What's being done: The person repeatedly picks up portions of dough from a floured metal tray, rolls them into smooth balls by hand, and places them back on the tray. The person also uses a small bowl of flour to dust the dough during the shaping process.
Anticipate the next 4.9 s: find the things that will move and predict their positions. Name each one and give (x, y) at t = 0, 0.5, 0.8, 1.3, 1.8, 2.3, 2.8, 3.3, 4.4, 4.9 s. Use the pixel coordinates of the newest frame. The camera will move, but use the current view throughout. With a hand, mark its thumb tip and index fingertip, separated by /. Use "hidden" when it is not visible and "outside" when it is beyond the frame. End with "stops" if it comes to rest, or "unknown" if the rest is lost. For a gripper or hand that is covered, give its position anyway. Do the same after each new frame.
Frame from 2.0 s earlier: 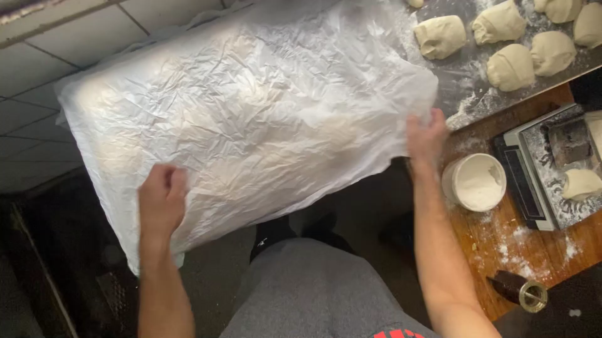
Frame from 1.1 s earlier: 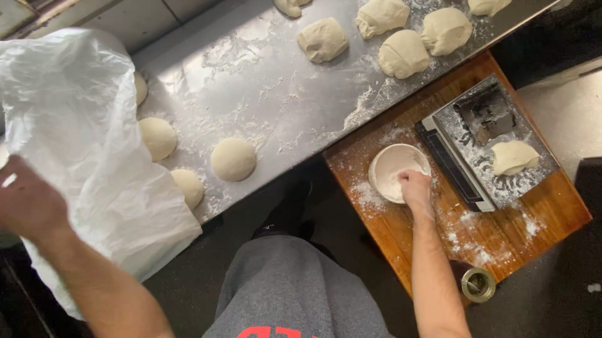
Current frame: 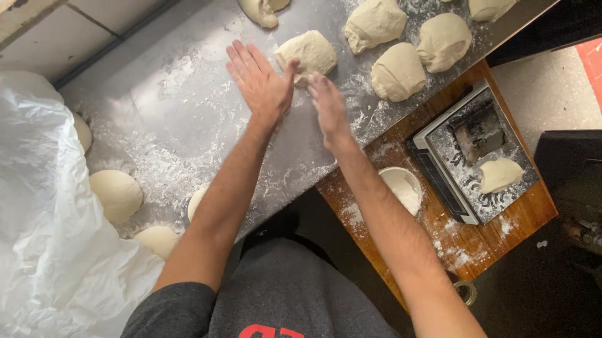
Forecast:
dough portion: (307, 56) (313, 55) (308, 64) (325, 79) (344, 118) (450, 176) (458, 213) (468, 235) (504, 230) (483, 240)
left hand: (298, 57)/(249, 35) (309, 50)/(301, 46) (318, 76)/(267, 41) (332, 72)/(297, 53) (324, 97)/(336, 106) (424, 133)/(459, 153) (449, 172)/(471, 184) (467, 190)/(480, 206) (502, 197)/(504, 174) (462, 192)/(515, 199)
right hand: (322, 73)/(310, 69) (353, 75)/(345, 71) (350, 88)/(344, 83) (345, 94)/(345, 79) (344, 109)/(367, 84) (477, 168)/(479, 164) (490, 211)/(486, 207) (516, 232)/(505, 228) (549, 260)/(504, 230) (548, 254)/(528, 241)

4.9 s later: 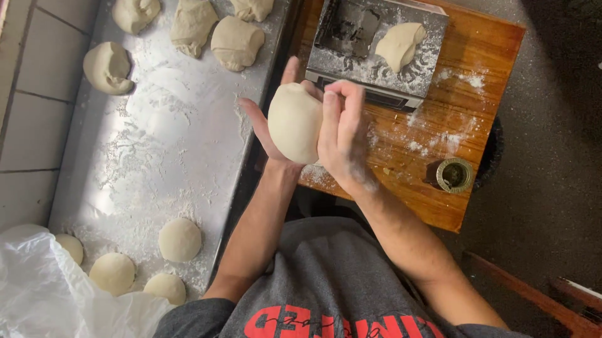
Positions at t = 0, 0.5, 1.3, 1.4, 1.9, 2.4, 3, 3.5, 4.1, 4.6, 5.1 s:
dough portion: (295, 122) (331, 138) (344, 135) (347, 135) (357, 127) (364, 125) (361, 121) (355, 114) (359, 120) (357, 127) (359, 113)
left hand: (244, 100)/(302, 71) (337, 128)/(327, 118) (349, 149)/(336, 97) (349, 151)/(343, 112) (353, 128)/(344, 93) (360, 136)/(352, 109) (367, 133)/(369, 120) (370, 132)/(374, 115) (357, 127)/(349, 100) (356, 124)/(359, 122) (365, 133)/(377, 118)
right hand: (330, 94)/(325, 95) (377, 143)/(378, 147) (373, 109)/(345, 97) (377, 104)/(344, 91) (393, 102)/(362, 81) (392, 104)/(370, 88) (392, 98)/(362, 78) (393, 96)/(355, 75) (392, 104)/(350, 88) (393, 97)/(356, 82) (392, 96)/(353, 80)

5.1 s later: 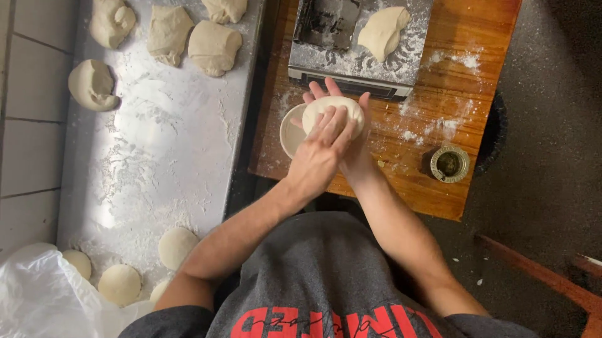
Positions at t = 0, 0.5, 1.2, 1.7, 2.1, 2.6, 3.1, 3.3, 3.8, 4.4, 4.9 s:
dough portion: (333, 117) (337, 117) (328, 111) (324, 122) (325, 129) (321, 131) (311, 131) (312, 140) (107, 239) (117, 236) (117, 239)
left hand: (340, 139)/(349, 123) (339, 128)/(342, 107) (340, 135)/(346, 117) (312, 121)/(320, 108) (315, 122)/(323, 116) (268, 114)/(261, 102) (280, 138)/(284, 128) (272, 144)/(277, 132) (58, 296)/(53, 253) (71, 254)/(94, 230) (133, 286)/(130, 264)
right hand: (366, 96)/(327, 82) (364, 103)/(327, 90) (360, 91)/(320, 79) (355, 99)/(316, 87) (348, 98)/(306, 100) (335, 95)/(309, 112) (294, 137)/(309, 125) (290, 148)/(303, 128) (79, 233)/(92, 224) (130, 215)/(135, 205) (314, 152)/(313, 149)

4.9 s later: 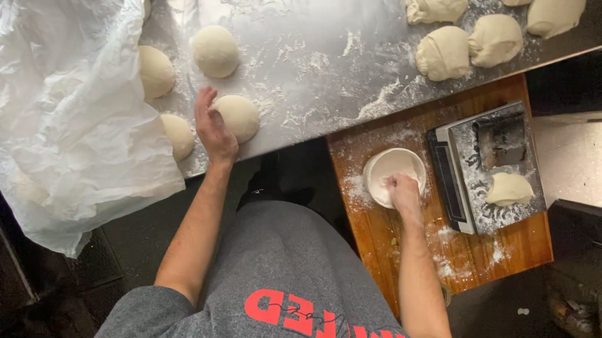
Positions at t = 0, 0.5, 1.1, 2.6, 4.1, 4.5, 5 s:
dough portion: outside outside outside (470, 126) (490, 171) (477, 174) (405, 191)
left hand: (212, 116)/(217, 92) (385, 63)/(385, 49) outside (491, 104)/(501, 89) (514, 134)/(520, 130) (516, 131)/(567, 138) (423, 191)/(420, 178)
right hand: (386, 185)/(386, 181) (396, 71)/(400, 54) (371, 52)/(364, 54) (520, 125)/(492, 105) (540, 214)/(526, 195) (555, 227)/(514, 194) (443, 230)/(443, 233)

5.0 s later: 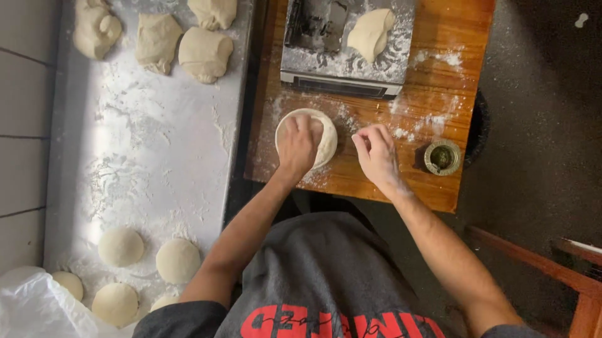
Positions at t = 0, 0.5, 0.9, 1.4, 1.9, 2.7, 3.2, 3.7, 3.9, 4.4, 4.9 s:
dough portion: (315, 137) (338, 114) (339, 112) (341, 105) (336, 104) (333, 100) (335, 109) (337, 101) (327, 96) (334, 104) (333, 97)
left hand: (317, 125)/(306, 120) (338, 141)/(358, 128) (337, 126)/(338, 110) (347, 126)/(352, 110) (353, 127)/(357, 108) (352, 126)/(357, 112) (334, 113)/(336, 99) (331, 109)/(332, 105) (341, 116)/(347, 99) (326, 107)/(330, 86) (332, 107)/(334, 101)
right hand: (355, 131)/(360, 132) (355, 103)/(330, 90) (365, 85)/(330, 68) (373, 80)/(333, 61) (368, 86)/(328, 68) (371, 83)/(331, 62) (371, 85)/(328, 65) (377, 78)/(330, 63) (373, 81)/(327, 60) (368, 78)/(328, 62) (369, 69)/(329, 55)

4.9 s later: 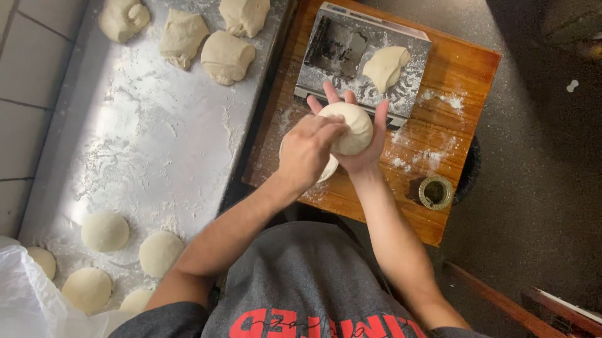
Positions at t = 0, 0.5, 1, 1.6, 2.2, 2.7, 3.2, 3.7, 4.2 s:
dough portion: (345, 129) (340, 129) (338, 137) (325, 148) (300, 153) (297, 161) outside (28, 228) outside
left hand: (343, 138)/(346, 132) (352, 151)/(356, 142) (343, 150)/(347, 133) (330, 138)/(296, 89) (270, 149)/(276, 148) (259, 164)/(269, 156) outside outside/(29, 207) (21, 216)/(26, 203)
right hand: (381, 109)/(347, 90) (373, 113)/(337, 91) (372, 122)/(334, 103) (358, 116)/(309, 114) (308, 141)/(313, 142) (291, 155)/(300, 142) outside (42, 195)/(52, 196) (277, 164)/(277, 158)

